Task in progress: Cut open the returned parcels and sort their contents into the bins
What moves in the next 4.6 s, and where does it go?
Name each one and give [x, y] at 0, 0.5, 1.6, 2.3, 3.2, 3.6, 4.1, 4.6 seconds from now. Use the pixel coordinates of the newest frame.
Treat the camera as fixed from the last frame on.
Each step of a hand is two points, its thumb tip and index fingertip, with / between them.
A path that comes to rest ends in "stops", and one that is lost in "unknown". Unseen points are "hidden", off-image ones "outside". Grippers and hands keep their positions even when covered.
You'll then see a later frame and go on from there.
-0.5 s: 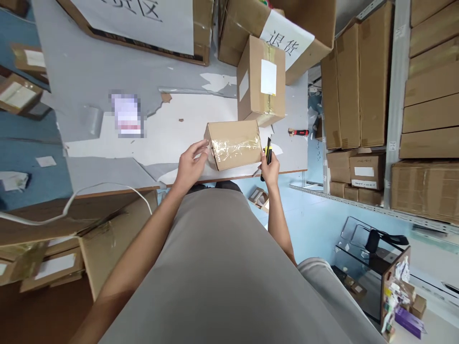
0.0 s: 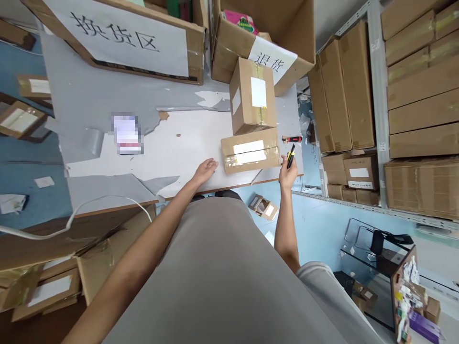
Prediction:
small taped cardboard parcel: [250, 152] [237, 152] [255, 150] [236, 155] [232, 157] [232, 159] [236, 158] [240, 159]
yellow and black utility knife: [290, 158] [267, 165] hidden [268, 161] [261, 160] [261, 163] [263, 170] [232, 169]
left hand: [218, 162]/[216, 159] [217, 166]/[211, 164] [246, 159]/[234, 152] [256, 165]/[259, 156] [254, 166]/[258, 155] [254, 167]/[258, 159] [255, 164]/[258, 156] [223, 147]/[219, 141]
right hand: [285, 156]/[282, 157] [263, 162]/[259, 163] unknown

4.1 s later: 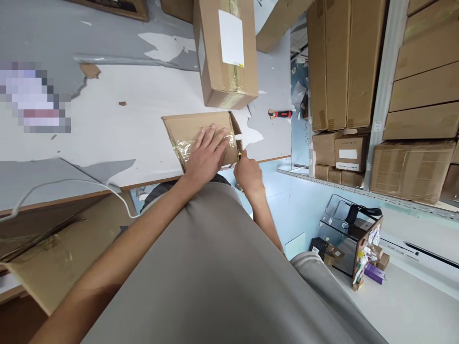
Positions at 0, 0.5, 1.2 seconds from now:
yellow and black utility knife: [240, 156] [195, 155] [183, 156]
left hand: [227, 149]/[233, 137] [178, 125]/[176, 116] [172, 126]/[174, 114]
right hand: [242, 164]/[244, 151] [192, 161]/[193, 143] [179, 160]/[176, 147]

